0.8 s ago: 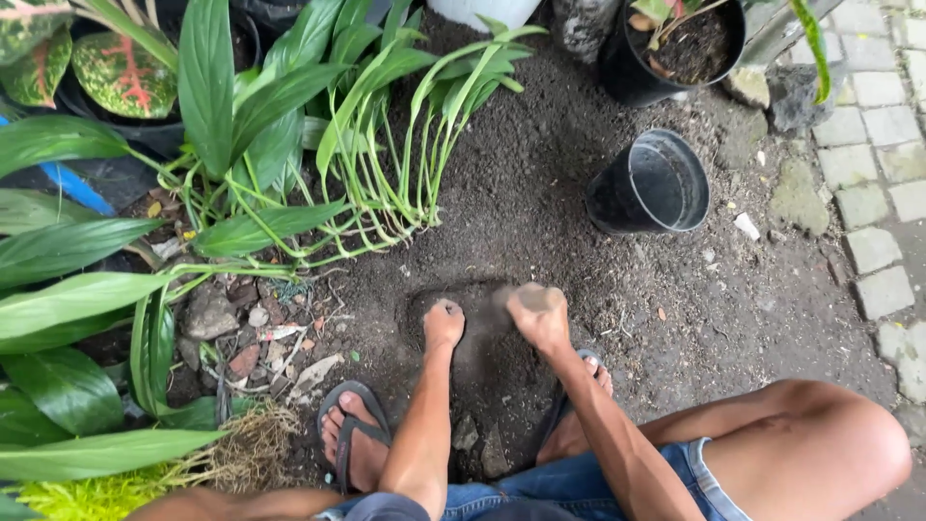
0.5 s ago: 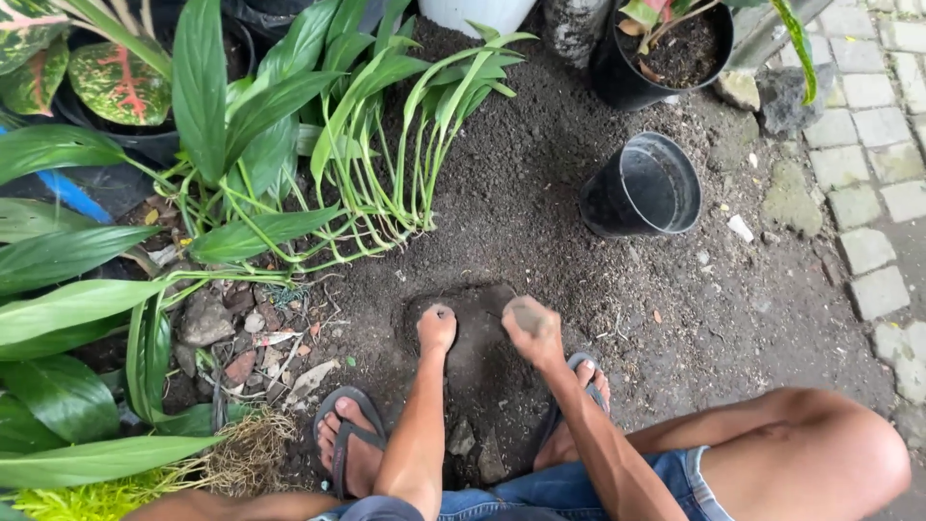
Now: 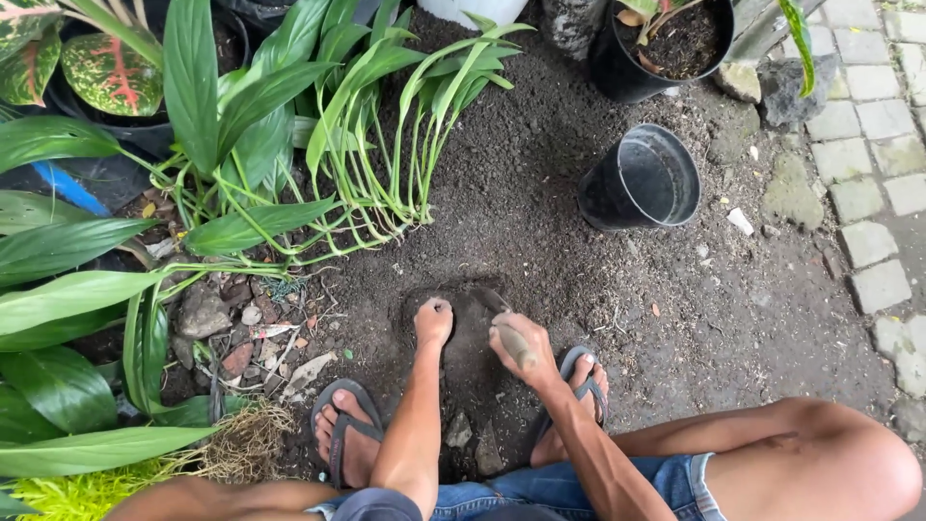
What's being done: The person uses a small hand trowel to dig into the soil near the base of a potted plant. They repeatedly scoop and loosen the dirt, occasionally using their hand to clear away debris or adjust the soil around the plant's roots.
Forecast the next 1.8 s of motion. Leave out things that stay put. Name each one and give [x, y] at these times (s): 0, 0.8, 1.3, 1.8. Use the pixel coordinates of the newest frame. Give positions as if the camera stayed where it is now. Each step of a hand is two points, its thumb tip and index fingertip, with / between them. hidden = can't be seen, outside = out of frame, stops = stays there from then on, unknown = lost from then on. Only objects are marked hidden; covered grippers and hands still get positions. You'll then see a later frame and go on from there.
small hand trowel with wooden handle: [502, 321] [492, 330] [518, 336] [496, 289]
left hand: [443, 306]/[447, 305] [440, 305]/[445, 305] [420, 298]/[426, 292] [418, 290]/[423, 287]
right hand: [487, 337]/[489, 332] [475, 348]/[477, 332] [524, 338]/[510, 337] [505, 309]/[512, 302]

